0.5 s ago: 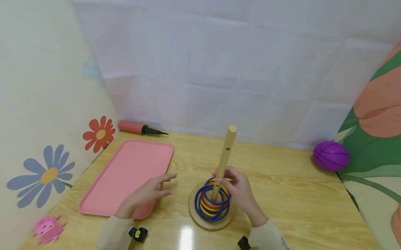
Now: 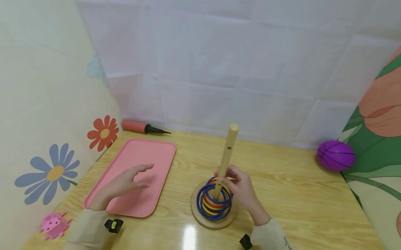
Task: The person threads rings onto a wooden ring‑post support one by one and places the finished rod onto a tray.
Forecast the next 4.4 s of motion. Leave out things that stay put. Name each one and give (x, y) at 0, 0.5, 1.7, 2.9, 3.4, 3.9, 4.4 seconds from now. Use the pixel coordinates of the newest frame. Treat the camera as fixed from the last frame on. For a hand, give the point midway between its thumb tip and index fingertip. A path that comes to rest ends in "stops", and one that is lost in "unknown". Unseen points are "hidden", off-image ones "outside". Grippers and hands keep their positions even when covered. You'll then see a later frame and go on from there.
pink plastic tray: (133, 176) (133, 176) (133, 177) (153, 175) (160, 177) (171, 182) (189, 187)
wooden post with colored rings: (217, 192) (217, 192) (217, 192) (219, 191) (228, 187) (234, 182) (235, 178)
left hand: (141, 173) (116, 170) (95, 177) (115, 178) (123, 178) (133, 181) (150, 186)
right hand: (205, 171) (205, 171) (203, 178) (206, 179) (215, 175) (222, 170) (223, 167)

